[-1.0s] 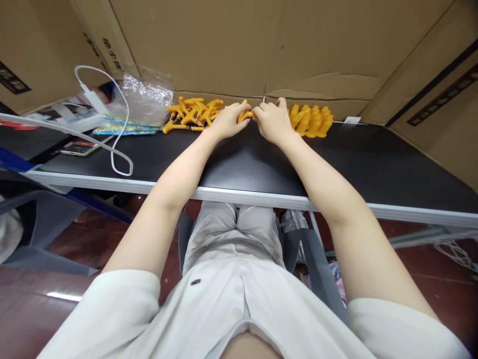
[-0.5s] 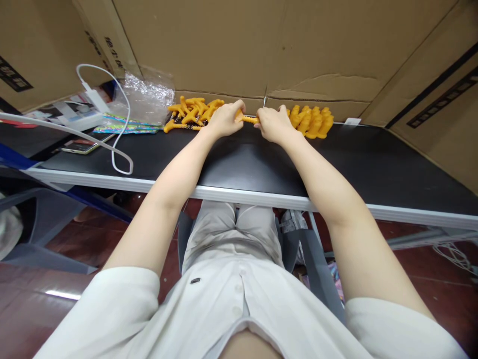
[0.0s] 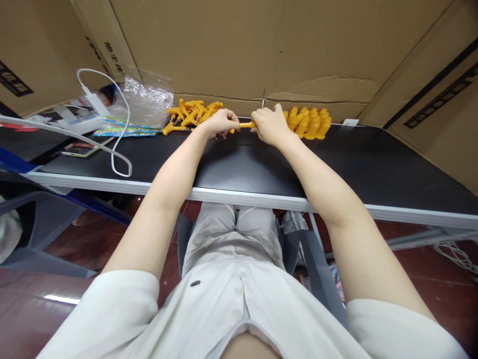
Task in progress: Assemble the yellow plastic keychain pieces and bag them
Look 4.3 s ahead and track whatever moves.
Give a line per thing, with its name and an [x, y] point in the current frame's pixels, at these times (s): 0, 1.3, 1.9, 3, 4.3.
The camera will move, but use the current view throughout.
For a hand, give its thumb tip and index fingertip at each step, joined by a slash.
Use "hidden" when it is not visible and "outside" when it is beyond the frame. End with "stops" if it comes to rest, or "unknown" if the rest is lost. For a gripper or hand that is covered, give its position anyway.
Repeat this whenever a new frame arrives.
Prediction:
yellow T-handle corkscrew: [237, 126] [242, 125] [242, 129] [243, 127] [190, 102]
yellow plastic corkscrew sleeve: [255, 127] hidden [259, 124] [279, 108] [284, 118]
left hand: [241, 133]/[237, 126] [249, 132]/[240, 129] [247, 137]/[239, 132] [244, 133]/[242, 134] [212, 95]/[198, 84]
right hand: [249, 125]/[249, 121] [256, 108]/[250, 114] [254, 124]/[252, 122] [273, 106]/[278, 102] [274, 120]/[286, 113]

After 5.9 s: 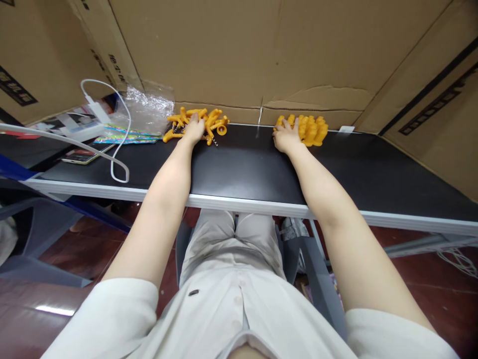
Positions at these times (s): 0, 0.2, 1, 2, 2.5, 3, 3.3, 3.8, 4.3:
yellow T-handle corkscrew: hidden hidden hidden hidden [223, 116] [226, 115] [252, 109] [246, 96] [237, 121]
yellow plastic corkscrew sleeve: [222, 129] [222, 129] [222, 129] [221, 127] [214, 110] [221, 97] [255, 116] [256, 126] [253, 133]
left hand: [203, 119]/[202, 113] [203, 120]/[200, 111] [213, 123]/[217, 119] [225, 123]/[221, 128] [212, 105]/[213, 109] [210, 93]/[219, 100] [246, 115]/[251, 113] [242, 122]/[252, 105] [233, 130]/[241, 120]
right hand: [275, 137]/[269, 136] [274, 136]/[269, 136] [275, 137]/[269, 135] [272, 138]/[265, 138] [270, 139]/[263, 138] [248, 126]/[245, 121] [241, 103]/[239, 121] [240, 105]/[249, 123] [240, 138]/[248, 139]

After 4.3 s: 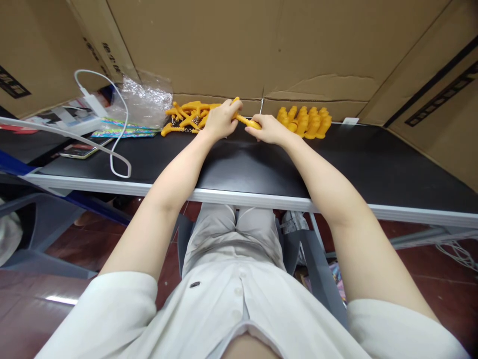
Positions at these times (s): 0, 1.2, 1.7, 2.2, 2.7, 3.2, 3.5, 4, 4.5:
yellow T-handle corkscrew: [238, 113] [232, 117] [213, 102] [196, 93] [191, 106] [194, 106] [202, 107] hidden hidden
yellow plastic corkscrew sleeve: [255, 126] [262, 120] [280, 118] [281, 116] [282, 113] [282, 113] [282, 113] [282, 113] hidden
left hand: [234, 123]/[242, 112] [232, 125]/[234, 113] [216, 106]/[217, 111] [215, 113]/[209, 91] [211, 119]/[201, 104] [200, 115]/[198, 106] [201, 117]/[199, 103] [223, 121]/[217, 111] [221, 124]/[222, 120]
right hand: [241, 131]/[249, 132] [261, 122]/[259, 110] [274, 123]/[280, 117] unknown

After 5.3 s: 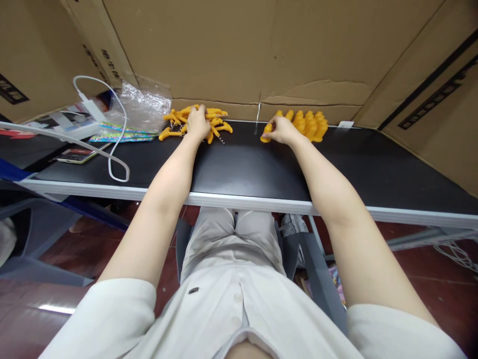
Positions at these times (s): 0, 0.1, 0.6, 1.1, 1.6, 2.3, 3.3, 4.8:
yellow T-handle corkscrew: [208, 112] [209, 112] [227, 126] [227, 130] [229, 130] stops
yellow plastic corkscrew sleeve: [267, 133] [265, 131] [260, 133] [260, 131] [253, 128] stops
left hand: [213, 121]/[209, 112] [213, 121]/[211, 111] [227, 133]/[227, 122] [228, 137]/[228, 126] [229, 136]/[231, 131] [229, 137]/[232, 131] [229, 136]/[232, 130] [235, 136]/[231, 128]
right hand: [263, 138]/[267, 129] [260, 141]/[266, 131] [263, 138]/[259, 133] [260, 137]/[258, 131] [249, 138]/[248, 125] [249, 117]/[258, 133] [254, 133]/[260, 132] [253, 136]/[258, 130]

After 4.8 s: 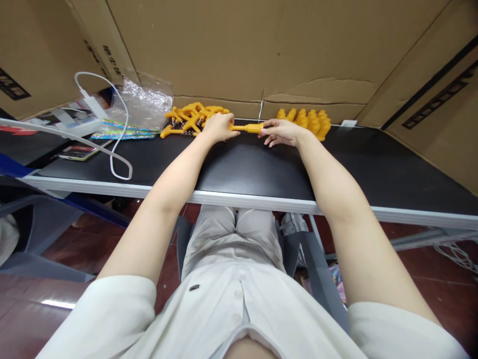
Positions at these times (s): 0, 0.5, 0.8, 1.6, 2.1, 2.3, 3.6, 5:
yellow T-handle corkscrew: [233, 128] [233, 127] [233, 127] [268, 113] [269, 118] [279, 119] stops
yellow plastic corkscrew sleeve: [255, 128] [255, 128] [255, 128] [278, 117] [284, 116] [293, 116] stops
left hand: [237, 134]/[232, 126] [238, 134]/[233, 125] [238, 135]/[234, 126] [232, 131]/[236, 110] [232, 132]/[237, 116] [232, 132]/[237, 117] [232, 132]/[236, 117] [229, 128]/[234, 116]
right hand: [255, 134]/[260, 128] [256, 126]/[261, 130] [257, 126]/[260, 130] [269, 126]/[267, 116] [271, 134]/[264, 133] [274, 133]/[266, 131] [282, 133]/[275, 125] [280, 136]/[283, 131]

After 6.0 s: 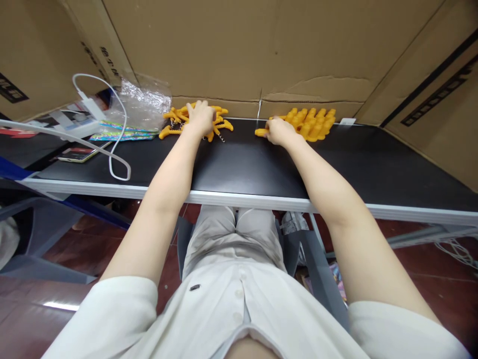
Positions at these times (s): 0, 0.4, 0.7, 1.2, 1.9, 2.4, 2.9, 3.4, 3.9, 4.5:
yellow T-handle corkscrew: hidden [209, 110] [210, 109] [209, 104] [226, 127] stops
yellow plastic corkscrew sleeve: [262, 133] [262, 132] [263, 132] [262, 133] [261, 131] [255, 129] stops
left hand: [213, 128]/[217, 123] [210, 132]/[218, 130] [212, 117]/[215, 114] [213, 113]/[214, 104] [225, 133]/[228, 126] [232, 135]/[233, 130] stops
right hand: [266, 134]/[265, 130] [265, 135]/[265, 130] [265, 136]/[265, 131] [265, 138]/[264, 132] [263, 137]/[262, 131] [256, 137]/[255, 124] [252, 130]/[259, 128] [252, 128]/[260, 130] [251, 127]/[257, 127] [253, 118]/[257, 129]

